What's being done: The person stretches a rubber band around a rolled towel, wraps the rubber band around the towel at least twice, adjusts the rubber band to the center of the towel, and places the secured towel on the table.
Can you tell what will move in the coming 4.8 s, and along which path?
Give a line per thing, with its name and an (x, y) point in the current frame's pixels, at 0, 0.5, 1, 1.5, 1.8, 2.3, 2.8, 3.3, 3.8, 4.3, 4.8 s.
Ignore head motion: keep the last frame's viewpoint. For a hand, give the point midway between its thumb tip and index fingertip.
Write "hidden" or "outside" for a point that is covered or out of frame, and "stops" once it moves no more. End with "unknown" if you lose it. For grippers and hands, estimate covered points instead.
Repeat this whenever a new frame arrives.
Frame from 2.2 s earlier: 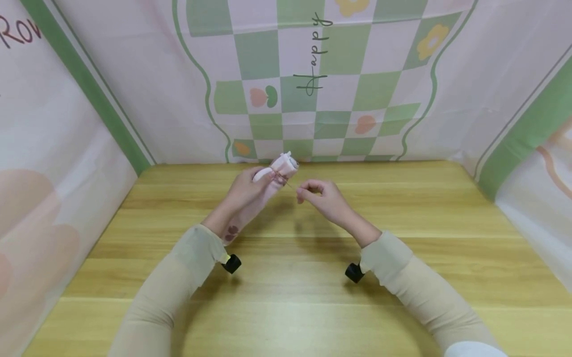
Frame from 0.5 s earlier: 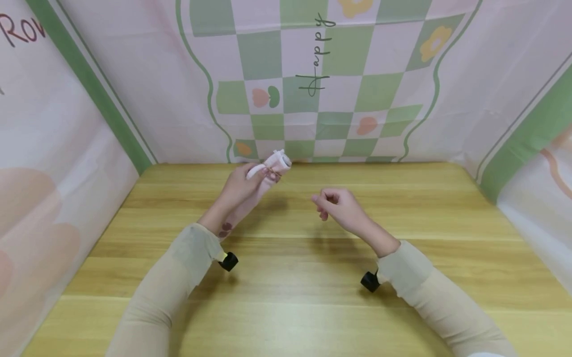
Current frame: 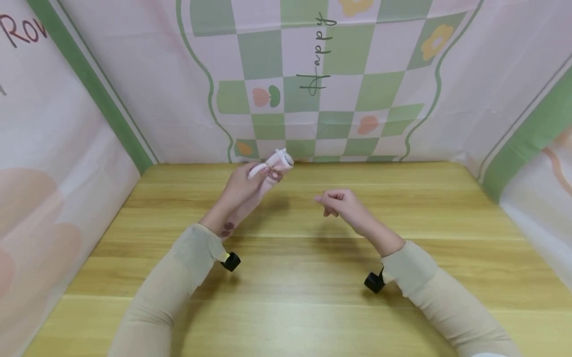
rolled pink towel: (255, 197) (262, 196) (267, 195) (273, 198) (276, 201) (277, 202) (276, 201) (276, 201) (277, 200) stops
thin rubber band: (293, 185) (300, 182) (307, 175) (315, 175) (314, 174) (310, 173) (303, 174) (300, 178) (301, 188) (302, 194) (303, 193)
left hand: (278, 166) (287, 165) (291, 163) (302, 171) (307, 175) (307, 175) (306, 172) (308, 179) (309, 190) (309, 197) (311, 196)
right hand: (337, 204) (346, 191) (353, 165) (348, 165) (345, 160) (337, 160) (327, 163) (326, 165) (320, 175) (316, 188) (318, 184)

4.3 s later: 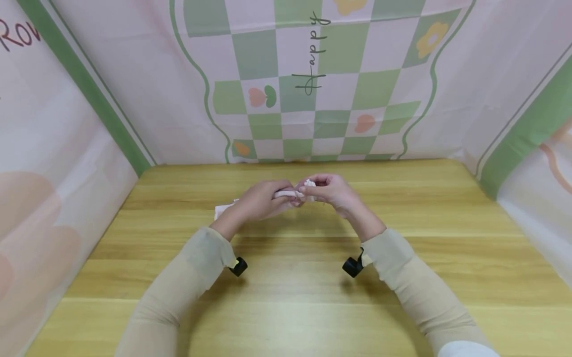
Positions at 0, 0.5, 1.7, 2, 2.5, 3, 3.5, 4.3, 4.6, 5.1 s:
rolled pink towel: (277, 198) (278, 199) (274, 208) (274, 208) (274, 209) (277, 214) stops

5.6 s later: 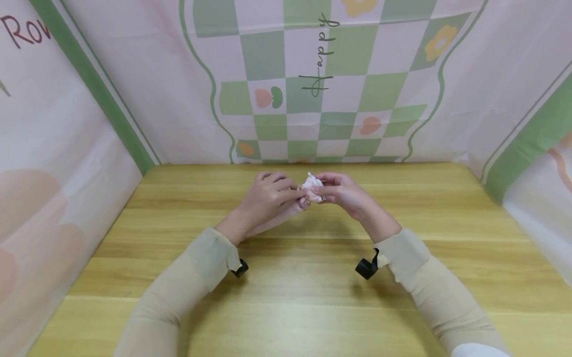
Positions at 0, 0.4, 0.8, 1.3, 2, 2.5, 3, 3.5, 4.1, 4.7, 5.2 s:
rolled pink towel: (281, 216) (282, 218) (281, 217) (281, 216) (284, 212) (285, 211) (287, 204) (285, 200) (282, 199) (285, 201) (288, 208)

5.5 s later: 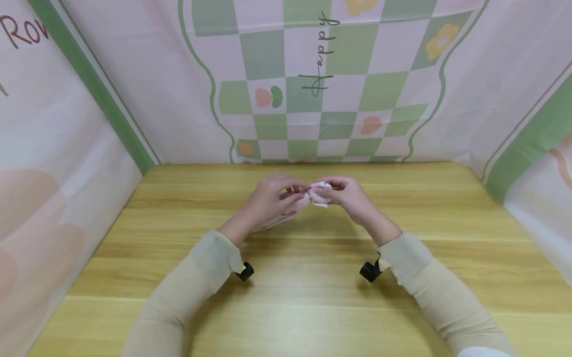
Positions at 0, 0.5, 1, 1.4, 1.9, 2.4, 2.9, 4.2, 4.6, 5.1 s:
rolled pink towel: (290, 209) (291, 210) (293, 214) (292, 216) (294, 214) (293, 214) (308, 202) (292, 209) (293, 209) (293, 203)
thin rubber band: (309, 195) (310, 195) (313, 198) (309, 198) (313, 195) (312, 196) (309, 200) (300, 203) (300, 200) (299, 195)
left hand: (317, 192) (318, 195) (321, 197) (320, 200) (321, 197) (320, 200) (317, 204) (303, 204) (309, 201) (307, 206)

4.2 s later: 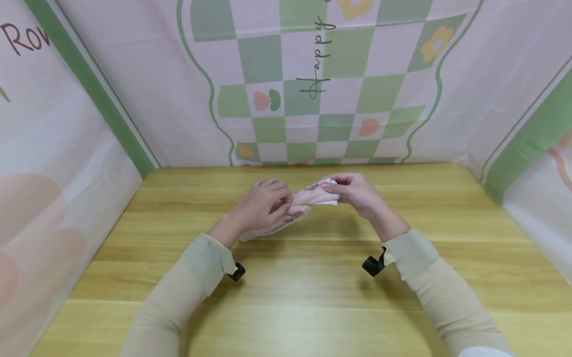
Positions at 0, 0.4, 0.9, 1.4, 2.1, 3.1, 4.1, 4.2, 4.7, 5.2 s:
rolled pink towel: (291, 211) (292, 211) (291, 204) (288, 198) (286, 197) (285, 204) (288, 209) (287, 209) (284, 214) (284, 217)
thin rubber band: (299, 204) (299, 202) (298, 196) (299, 194) (297, 187) (299, 194) (300, 198) (299, 198) (298, 203) (298, 206)
left hand: (302, 205) (308, 203) (306, 208) (300, 197) (300, 189) (298, 195) (311, 193) (310, 194) (308, 201) (308, 203)
right hand: (332, 183) (331, 182) (331, 182) (331, 182) (325, 195) (319, 193) stops

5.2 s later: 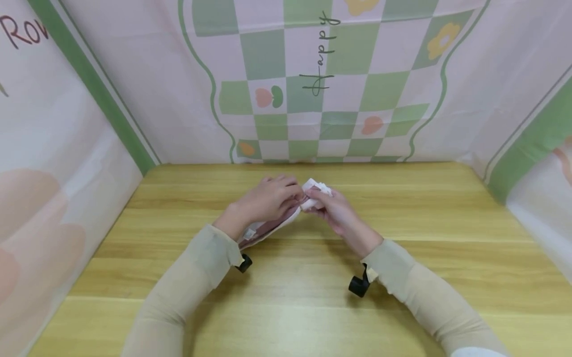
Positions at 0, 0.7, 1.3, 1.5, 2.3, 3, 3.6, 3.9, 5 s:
rolled pink towel: (286, 215) (288, 215) (289, 208) (290, 207) (293, 204) (293, 198) (292, 201) (292, 205) (293, 208)
thin rubber band: (300, 204) (300, 204) (298, 202) (298, 200) (302, 200) stops
left hand: (311, 201) (310, 204) (304, 201) (304, 202) (312, 204) (302, 197) (301, 193) (302, 196) (313, 193)
right hand: (319, 191) (323, 187) (332, 182) (333, 182) (336, 181) (337, 178) (326, 192) stops

